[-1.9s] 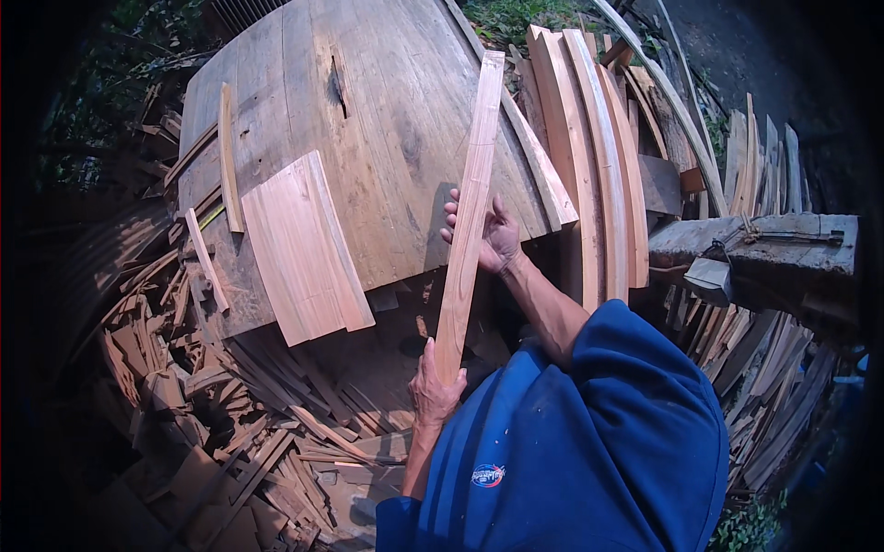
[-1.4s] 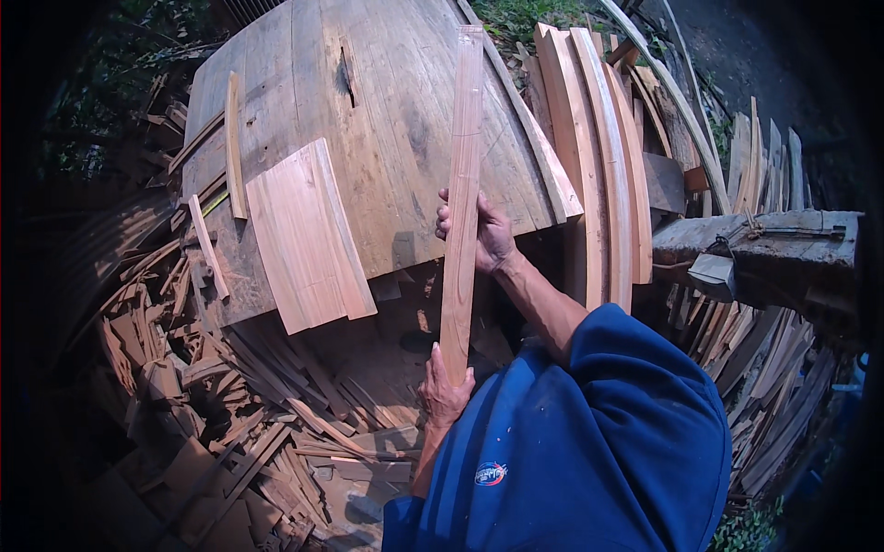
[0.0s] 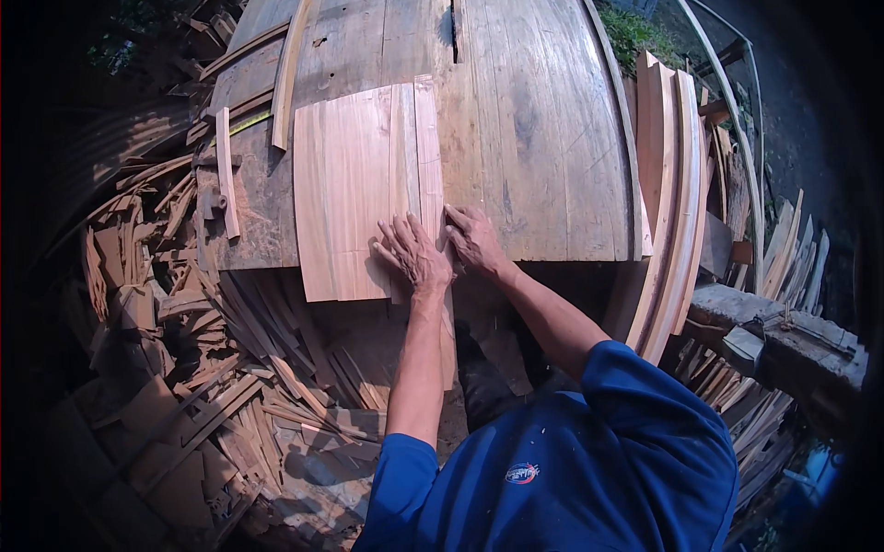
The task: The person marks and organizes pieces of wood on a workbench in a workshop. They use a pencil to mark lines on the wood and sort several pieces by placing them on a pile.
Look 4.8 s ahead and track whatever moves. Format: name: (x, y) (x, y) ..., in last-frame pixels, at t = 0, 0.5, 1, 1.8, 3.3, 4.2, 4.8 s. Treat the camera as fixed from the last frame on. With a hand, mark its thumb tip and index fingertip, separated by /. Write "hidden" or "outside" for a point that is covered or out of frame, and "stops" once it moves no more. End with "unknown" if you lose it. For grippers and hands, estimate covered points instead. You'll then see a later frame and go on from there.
long pale wood strip: (432, 214) (430, 205) (426, 200) (429, 198) (433, 183) (440, 188) (423, 112)
left hand: (437, 243)/(409, 216) (442, 226)/(409, 201) (439, 231)/(408, 207) (442, 218)/(412, 207) (451, 210)/(422, 192) (433, 123)/(416, 117) (442, 118)/(416, 110)
right hand: (450, 228)/(449, 208) (495, 194)/(491, 177) unknown

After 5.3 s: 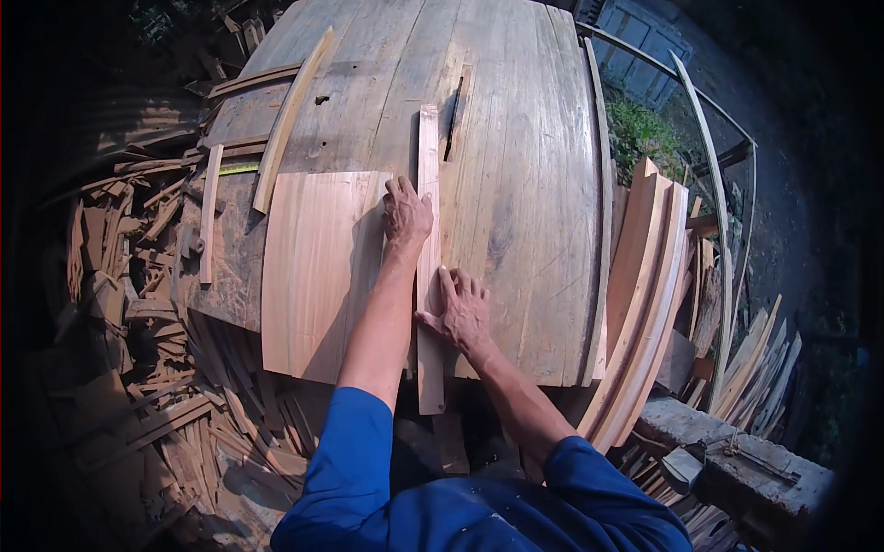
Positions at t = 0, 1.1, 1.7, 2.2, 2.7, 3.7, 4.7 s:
long pale wood strip: (430, 255) (504, 202) (499, 212) (498, 173) (489, 150) (555, 144) (524, 273)
left hand: (425, 201)/(403, 185) (362, 158)/(368, 137) (377, 173)/(379, 149) (396, 167)/(394, 141) (402, 153)/(398, 129) (404, 136)/(402, 114) (353, 535)/(337, 522)
right hand: (425, 310)/(449, 268) (619, 363)/(655, 350) (677, 486)/(698, 488) (496, 185)/(512, 157) (499, 166)/(508, 145) (502, 139)/(513, 123) (523, 299)/(544, 280)

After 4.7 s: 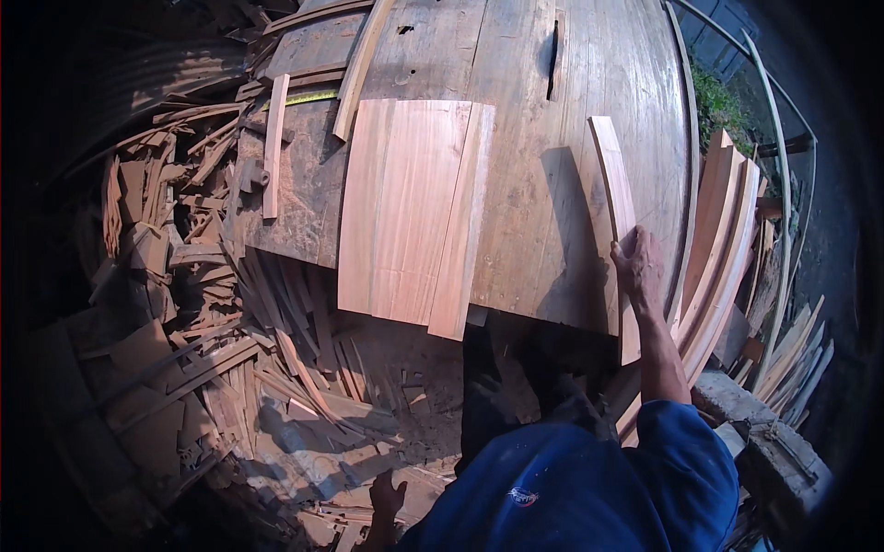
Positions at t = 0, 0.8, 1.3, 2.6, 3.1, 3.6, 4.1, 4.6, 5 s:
long pale wood strip: (623, 221) (484, 217) (496, 198) stops
wide pinkish plank: (731, 310) (731, 310) (731, 310) (743, 306) (743, 309) (760, 311) (752, 301) (729, 276) (724, 289)
dark grey square board: (735, 337) (735, 337) (735, 337) (735, 337) (735, 337) (735, 337) (735, 337) (735, 337) (712, 340)
left hand: (405, 484)/(390, 470) (433, 214)/(415, 200) (472, 235)/(431, 202) (667, 259)/(664, 230) (659, 264)/(649, 231) (663, 262)/(651, 228) (659, 261)/(648, 228) (666, 265)/(650, 230) (669, 270)/(656, 236)
right hand: (616, 247)/(637, 231) (485, 231)/(501, 208) (500, 250)/(514, 222) (698, 343)/(716, 341) (710, 340)/(723, 334) (718, 356)/(729, 343) (704, 344)/(725, 333) (678, 332)/(702, 325) (702, 357)/(691, 362)

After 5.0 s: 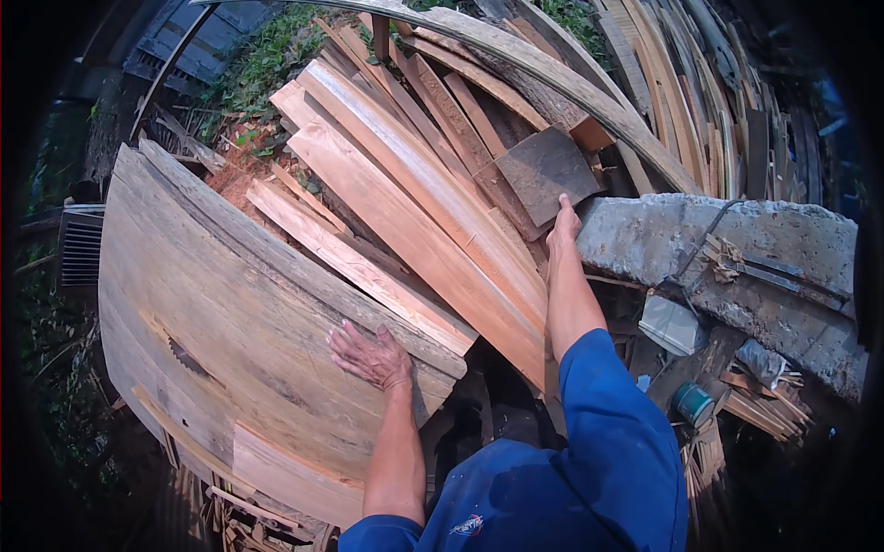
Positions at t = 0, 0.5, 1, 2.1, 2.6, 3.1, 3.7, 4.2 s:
dark grey square board: (547, 174) (542, 167) (514, 220) (502, 133) stops
brown square board: (522, 217) (528, 219) (498, 215) (463, 170) stops
rough-edged wood slat: (463, 138) (463, 138) (463, 138) (463, 138) (472, 155) (467, 163) (475, 175) (473, 178)
right hand: (563, 198)/(565, 207) (554, 193)/(577, 177) (531, 252)/(543, 208) (540, 238)/(540, 230) (525, 251)/(537, 245) (521, 253)/(528, 243) (529, 251)/(534, 246) (523, 235)/(520, 235)

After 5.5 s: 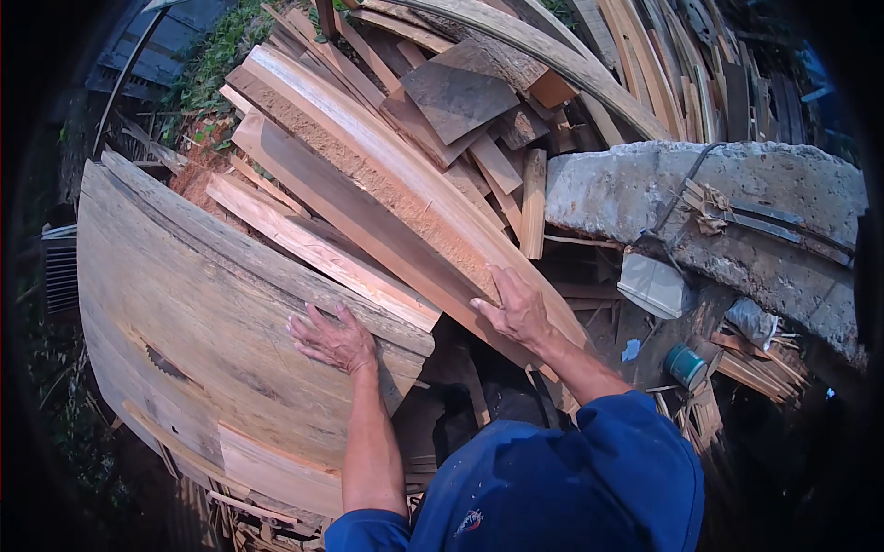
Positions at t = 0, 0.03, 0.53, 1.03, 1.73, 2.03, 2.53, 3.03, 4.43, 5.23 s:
rough-edged wood slat: (387, 193) (385, 194) (355, 196) (207, 296) (195, 328) stops
thin reddish wood stick: (500, 197) (500, 197) (500, 197) (500, 197) (500, 188) (504, 185) (514, 166) (499, 171) (711, 312) hidden
left hand: (338, 303)/(306, 306) (339, 303)/(307, 306) (344, 301)/(309, 303) (360, 302)/(323, 294) (356, 305)/(322, 297) (357, 301)/(323, 293) (356, 300)/(323, 293) (354, 302)/(323, 292) (339, 289)/(310, 281) (346, 306)/(316, 298)
right hand: (480, 303)/(490, 268) (477, 306)/(487, 271) (460, 308)/(466, 273) (263, 339)/(252, 306) (507, 208)/(523, 192) (513, 211)/(528, 194) (526, 211)/(528, 198) (518, 202)/(518, 181) (684, 394)/(685, 394) (487, 215)/(492, 220)

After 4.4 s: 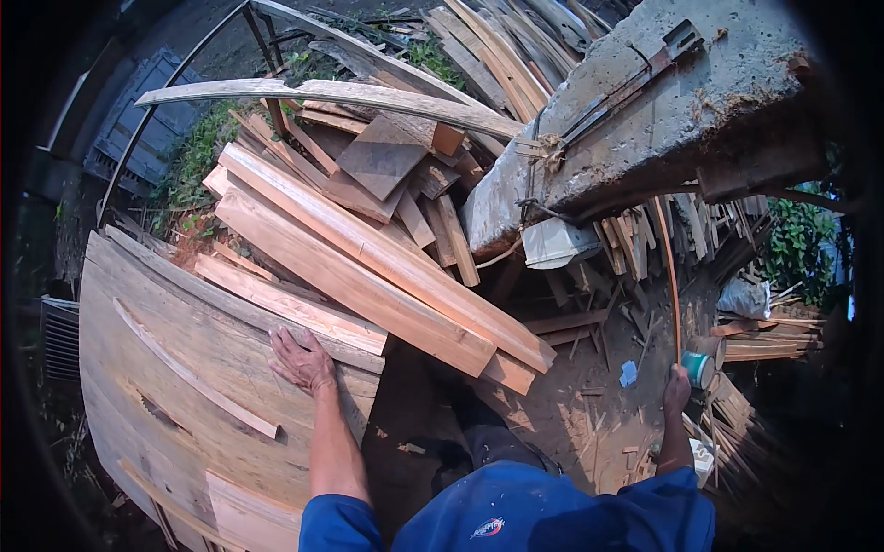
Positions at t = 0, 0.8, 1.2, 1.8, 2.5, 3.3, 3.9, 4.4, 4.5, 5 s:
dark grey square board: (384, 155) (384, 155) (384, 155) (384, 155) (386, 155) (388, 156) (387, 173) (395, 187) stops
left hand: (304, 333)/(281, 330) (311, 347)/(286, 341) stops
right hand: (676, 369)/(678, 370) (429, 264)/(436, 269) (419, 259)/(434, 265) (432, 249)/(446, 236) (400, 176)/(425, 189) (399, 185)/(401, 180) (422, 185)/(427, 180) (434, 239)/(452, 241) (435, 235)/(452, 241) (434, 244)/(443, 232)

